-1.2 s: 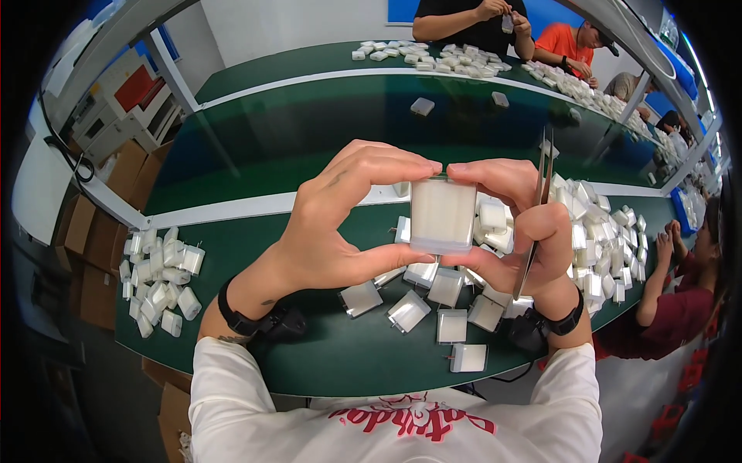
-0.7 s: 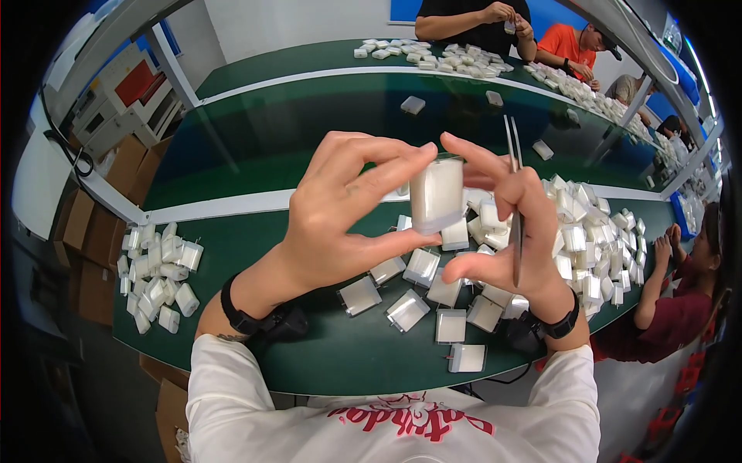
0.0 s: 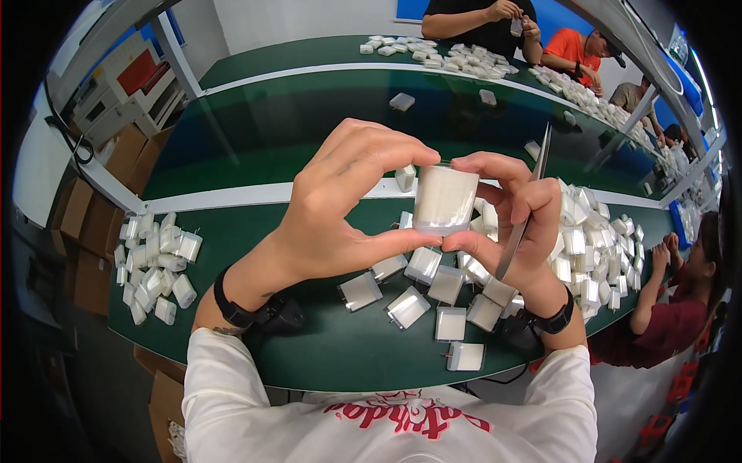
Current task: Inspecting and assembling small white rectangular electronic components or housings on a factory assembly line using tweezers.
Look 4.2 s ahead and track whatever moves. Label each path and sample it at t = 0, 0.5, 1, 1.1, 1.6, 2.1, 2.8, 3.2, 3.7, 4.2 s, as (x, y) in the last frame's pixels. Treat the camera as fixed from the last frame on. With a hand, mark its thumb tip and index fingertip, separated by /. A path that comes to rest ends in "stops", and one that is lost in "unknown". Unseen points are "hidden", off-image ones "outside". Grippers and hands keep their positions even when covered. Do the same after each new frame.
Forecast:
metal tweezers: (525, 203) (532, 155) (538, 155) (547, 154) (534, 165) (523, 168) (531, 179) (521, 189) (521, 183) (556, 155)
white rectangular component: (445, 200) (350, 137) (305, 141) stops
white rectangular component: (401, 102) (401, 102) (385, 107) (407, 119) (422, 152) (336, 115) (491, 183) (450, 179) (450, 178) (381, 141)
white rectangular component: (405, 177) (405, 177) (405, 177) (405, 177) (405, 177) (353, 139) hidden hidden hidden hidden
left hand: (419, 231)/(428, 161) (347, 145)/(338, 116) (378, 119)/(389, 102) (394, 134)/(395, 114) (420, 152)/(400, 137) (304, 100)/(348, 109) (436, 227)/(449, 121) (417, 192)/(421, 134) (426, 219)/(427, 134) (377, 167)/(368, 127)
right hand: (440, 245)/(506, 208) (483, 157)/(512, 149) (494, 159)/(523, 155) (497, 159)/(522, 153) (487, 164)/(504, 150) (480, 171)/(501, 164) (456, 215)/(508, 187) (447, 217)/(500, 198) (452, 215)/(497, 189) (495, 152)/(530, 148)

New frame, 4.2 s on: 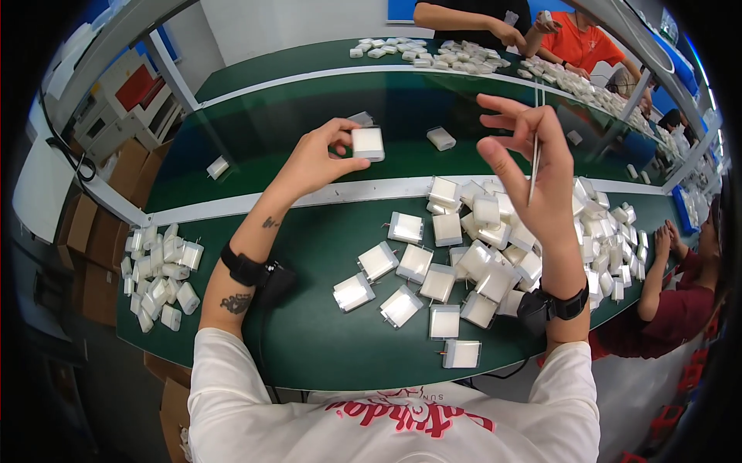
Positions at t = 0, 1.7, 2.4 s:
metal tweezers: (537, 145) (471, 184) (497, 183)
white rectangular component: (368, 144) (251, 148) (251, 148)
left hand: (367, 169)/(357, 131) (415, 217)/(422, 141) (399, 211)/(405, 152)
right hand: (474, 147)/(510, 139) (421, 228)/(456, 191) (422, 222)/(474, 191)

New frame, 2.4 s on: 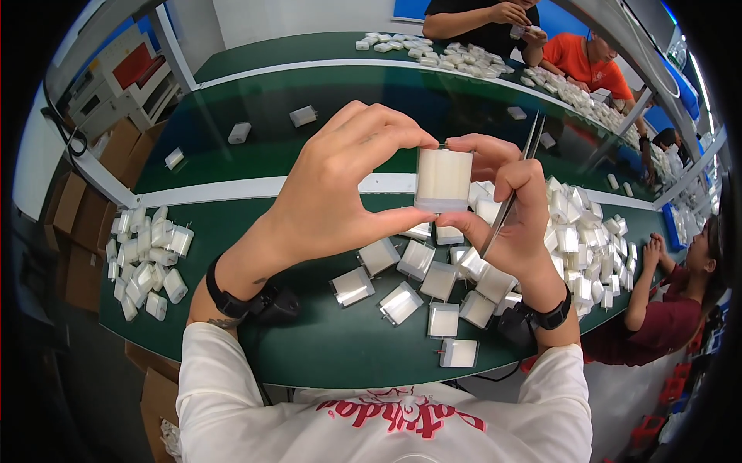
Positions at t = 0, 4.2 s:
metal tweezers: (514, 185) (450, 197)
white rectangular component: (443, 179) (221, 114)
left hand: (412, 205)/(426, 146) (72, 298)/(79, 207)
right hand: (435, 219)/(491, 191) (424, 214)/(430, 212)

